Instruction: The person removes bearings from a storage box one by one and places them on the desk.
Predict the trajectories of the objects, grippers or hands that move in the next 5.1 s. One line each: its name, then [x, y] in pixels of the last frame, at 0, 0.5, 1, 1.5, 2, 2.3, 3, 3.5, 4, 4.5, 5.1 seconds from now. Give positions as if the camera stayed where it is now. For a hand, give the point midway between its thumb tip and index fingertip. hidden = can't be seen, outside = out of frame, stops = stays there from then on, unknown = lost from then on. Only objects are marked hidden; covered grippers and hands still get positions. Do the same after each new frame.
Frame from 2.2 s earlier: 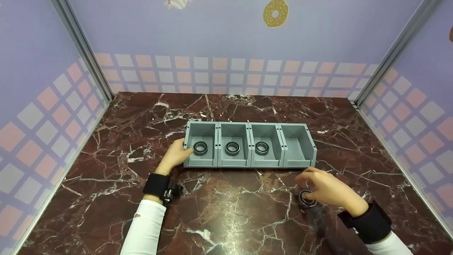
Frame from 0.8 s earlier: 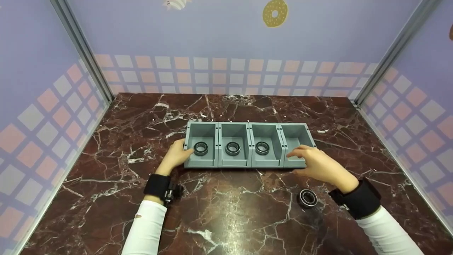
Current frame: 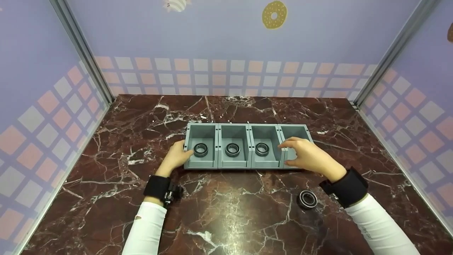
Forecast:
right hand: [279, 152] [274, 148] [267, 145] [263, 143] [258, 143] [256, 144] [256, 144] [257, 148] stops

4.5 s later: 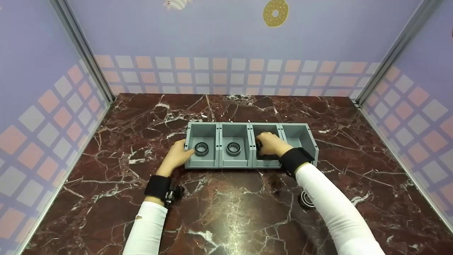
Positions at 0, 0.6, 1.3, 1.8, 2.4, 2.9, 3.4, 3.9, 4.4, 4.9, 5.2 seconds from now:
black and silver ball bearing: [261, 146] [261, 145] [261, 145] [261, 144] [262, 144] [263, 142] [266, 140] [267, 141] [269, 145] [270, 150] [270, 153]

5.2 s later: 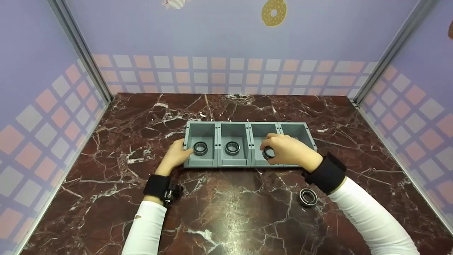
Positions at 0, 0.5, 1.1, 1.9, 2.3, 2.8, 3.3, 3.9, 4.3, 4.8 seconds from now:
black and silver ball bearing: [269, 152] [271, 159] [272, 166] [272, 178] [271, 182] [271, 189] [270, 194] [269, 199] stops
right hand: [262, 153] [265, 158] [266, 167] [267, 179] [267, 182] [265, 188] [267, 194] [264, 198] stops

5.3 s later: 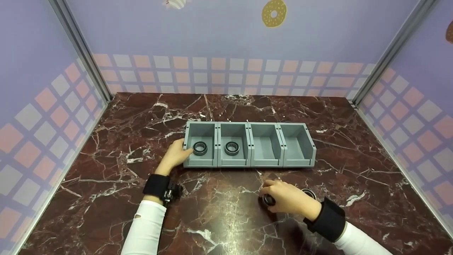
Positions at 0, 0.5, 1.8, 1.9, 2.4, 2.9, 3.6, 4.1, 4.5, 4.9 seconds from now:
right hand: [263, 199] [262, 199] [262, 195] [263, 193] [271, 184] [281, 176] [299, 168] [309, 162] [314, 157] [313, 151]

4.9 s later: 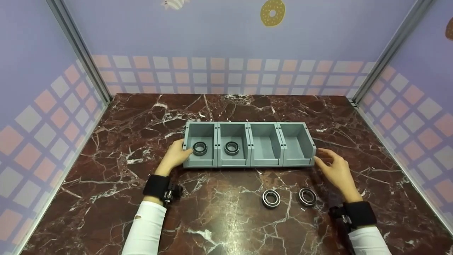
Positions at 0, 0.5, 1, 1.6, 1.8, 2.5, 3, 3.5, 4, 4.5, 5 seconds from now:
right hand: [313, 150] [310, 145] [307, 144] [302, 144] stops

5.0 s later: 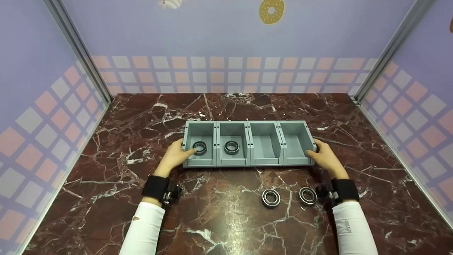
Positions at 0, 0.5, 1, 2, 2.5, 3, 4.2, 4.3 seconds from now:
left hand: [189, 141] [185, 139] [183, 137] [196, 133] [208, 132] [223, 134] [240, 142] [240, 142]

